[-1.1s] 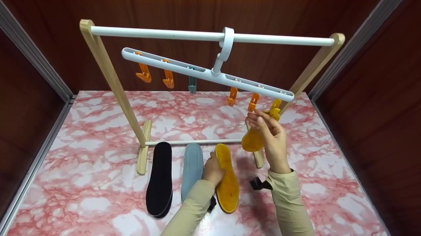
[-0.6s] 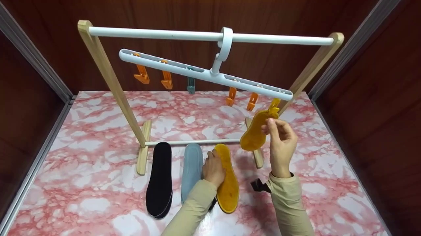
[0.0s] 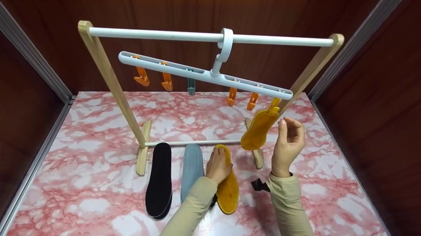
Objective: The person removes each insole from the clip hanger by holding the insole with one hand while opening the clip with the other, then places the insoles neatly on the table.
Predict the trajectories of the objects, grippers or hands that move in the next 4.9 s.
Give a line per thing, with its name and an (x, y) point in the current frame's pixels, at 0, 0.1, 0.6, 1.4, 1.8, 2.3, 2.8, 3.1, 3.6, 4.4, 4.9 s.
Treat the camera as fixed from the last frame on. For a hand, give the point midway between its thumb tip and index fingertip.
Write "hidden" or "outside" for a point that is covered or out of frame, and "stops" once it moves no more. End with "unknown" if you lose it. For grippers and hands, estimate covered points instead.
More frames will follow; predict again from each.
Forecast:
yellow insole: (259, 129) (259, 129) (259, 129) (260, 130) (261, 137) (261, 144) (262, 148) (261, 150) (259, 152) (248, 155) (240, 158)
left hand: (231, 154) (233, 153) (248, 139) (258, 136) (260, 140) (266, 143) (268, 144) (267, 147) (265, 148) (254, 149) (246, 148)
right hand: (286, 118) (286, 117) (286, 114) (287, 112) (285, 112) (281, 113) (283, 112) (283, 112) (284, 110) (288, 106) (292, 106)

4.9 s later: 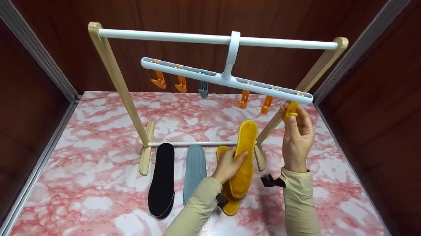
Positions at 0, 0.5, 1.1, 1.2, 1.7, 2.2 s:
yellow insole: (244, 159) (236, 166) (233, 170) (233, 171) (231, 173) (230, 176)
left hand: (249, 149) (240, 153) (237, 156) (237, 157) (234, 160) (233, 163)

